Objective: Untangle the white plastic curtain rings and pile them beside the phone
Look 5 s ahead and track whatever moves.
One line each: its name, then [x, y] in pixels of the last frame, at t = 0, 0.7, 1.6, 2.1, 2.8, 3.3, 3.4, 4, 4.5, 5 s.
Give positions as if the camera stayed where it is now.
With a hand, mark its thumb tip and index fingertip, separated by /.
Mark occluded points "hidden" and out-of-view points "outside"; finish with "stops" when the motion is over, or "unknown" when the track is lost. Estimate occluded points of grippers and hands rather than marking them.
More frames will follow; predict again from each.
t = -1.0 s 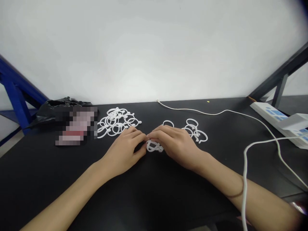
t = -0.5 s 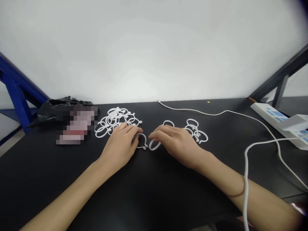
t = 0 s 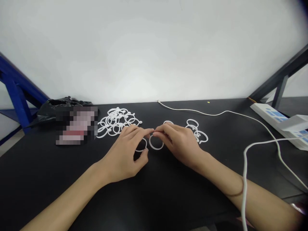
white plastic curtain ring: [156, 141] [147, 138] [147, 140] [147, 140] hidden hidden hidden hidden hidden hidden
white plastic curtain ring: [141, 144] [141, 144] [141, 144] [141, 144] [141, 144] [141, 144] [142, 143] [144, 138] [144, 140] hidden
left hand: [147, 147]/[155, 132] [146, 144]/[149, 133] [149, 143]/[150, 134] [150, 144]/[150, 135] [134, 125]/[131, 116] [126, 121]/[124, 112] [131, 124]/[131, 115] [147, 142]/[147, 131] [148, 144]/[145, 136] [124, 122]/[121, 113]
right hand: [155, 132]/[157, 134] [154, 137]/[147, 131] [153, 138]/[149, 138] [154, 139]/[148, 137] [152, 140]/[150, 133] [146, 155]/[144, 149] [149, 149]/[146, 147] [154, 137]/[148, 134] [153, 137]/[149, 138] [161, 130]/[164, 121]

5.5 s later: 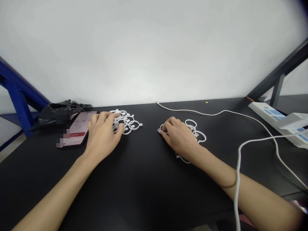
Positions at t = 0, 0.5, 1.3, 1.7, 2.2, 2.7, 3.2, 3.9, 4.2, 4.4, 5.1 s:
white plastic curtain ring: [164, 128] [153, 132] [147, 138] [143, 139] [143, 139] [144, 140] [144, 140] [145, 140] [145, 140] [144, 138] hidden
left hand: [122, 123]/[121, 116] [144, 142]/[145, 128] [146, 144]/[149, 133] [145, 143]/[149, 131] [146, 144]/[148, 132] [146, 145]/[149, 134] [146, 145]/[149, 135] [147, 145]/[149, 136] [146, 146]/[147, 134] [147, 144]/[146, 134] [113, 118]/[109, 110]
right hand: [162, 131]/[164, 130] [151, 137]/[149, 123] [149, 141]/[147, 136] [152, 140]/[146, 137] [152, 140]/[147, 140] [152, 140]/[147, 140] [152, 140]/[147, 140] [152, 141]/[147, 140] [152, 140]/[147, 139] [154, 139]/[150, 137] [158, 130]/[157, 129]

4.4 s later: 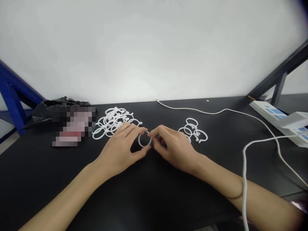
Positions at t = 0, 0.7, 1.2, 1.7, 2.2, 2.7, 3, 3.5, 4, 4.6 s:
white plastic curtain ring: [185, 140] [185, 140] [185, 140] [185, 140] [185, 140] [173, 141] [166, 141] [155, 134] [146, 129] [144, 129]
left hand: [147, 144]/[147, 133] [112, 116]/[107, 108] [107, 114]/[107, 109] [142, 141]/[144, 139] [142, 141]/[143, 138] [142, 142]/[144, 139] [151, 147]/[153, 142] [158, 157]/[161, 156] [142, 130]/[143, 131] [141, 128]/[141, 124]
right hand: [154, 139]/[151, 137] [158, 129]/[158, 128] [161, 125]/[161, 124] [179, 114]/[184, 117] [166, 129]/[174, 131] [163, 119]/[166, 125] [155, 133]/[153, 135] [147, 146]/[147, 148] [150, 137]/[150, 123] [154, 133]/[151, 129]

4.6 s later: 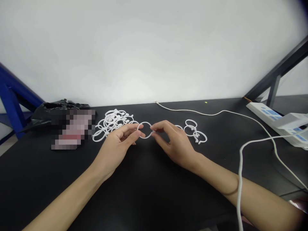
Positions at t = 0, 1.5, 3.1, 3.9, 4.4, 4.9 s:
white plastic curtain ring: [145, 130] [145, 137] hidden hidden hidden hidden
white plastic curtain ring: [178, 130] [178, 130] [178, 130] [154, 136] [145, 140] [143, 138]
left hand: [142, 129]/[142, 125] [148, 143]/[148, 128] unknown
right hand: [154, 135]/[152, 130] [154, 137]/[152, 137] [170, 118]/[171, 116] [154, 142]/[153, 141] [153, 141]/[149, 136] [152, 140]/[151, 138]

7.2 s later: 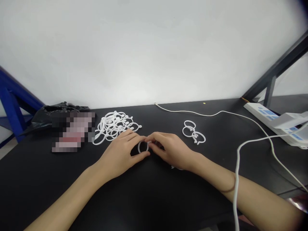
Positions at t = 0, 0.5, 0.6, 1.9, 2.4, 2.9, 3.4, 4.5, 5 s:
white plastic curtain ring: [188, 132] [188, 132] [188, 132] [188, 132] [184, 128] [170, 144] [163, 142] [157, 135] hidden
left hand: [147, 151]/[147, 142] [147, 151]/[147, 142] [147, 151]/[147, 142] [115, 117]/[108, 112] [140, 128]/[138, 117] [166, 152]/[171, 148] [165, 151]/[165, 153] [159, 143]/[161, 141] [128, 123]/[131, 120]
right hand: [150, 145]/[146, 142] [150, 145]/[146, 143] [150, 145]/[147, 143] [193, 117]/[196, 122] [186, 126]/[188, 128] [169, 141]/[168, 142] [172, 130]/[165, 133] [170, 137]/[165, 131] [180, 162]/[169, 152]

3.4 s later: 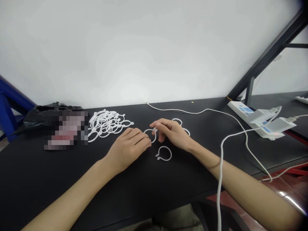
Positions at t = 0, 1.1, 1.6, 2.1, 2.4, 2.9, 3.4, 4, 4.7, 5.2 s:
white plastic curtain ring: [150, 136] [145, 130] hidden hidden hidden hidden hidden hidden hidden hidden
white plastic curtain ring: [165, 153] [165, 153] [165, 153] [155, 142] [154, 138] [149, 138] [151, 135] [148, 136] stops
left hand: [149, 142]/[149, 144] [144, 136]/[146, 135] [118, 119]/[121, 117] [141, 133]/[144, 128] [149, 141]/[146, 137] [147, 137]/[146, 138] [148, 140]/[148, 139] [149, 141]/[149, 144] [147, 141]/[145, 144] [148, 141]/[145, 145]
right hand: [155, 124]/[150, 127] [155, 130]/[151, 126] [163, 151]/[154, 144] [158, 137]/[156, 137] [157, 133]/[157, 133] [151, 139]/[147, 135] [150, 135]/[151, 134] [151, 133]/[151, 131] stops

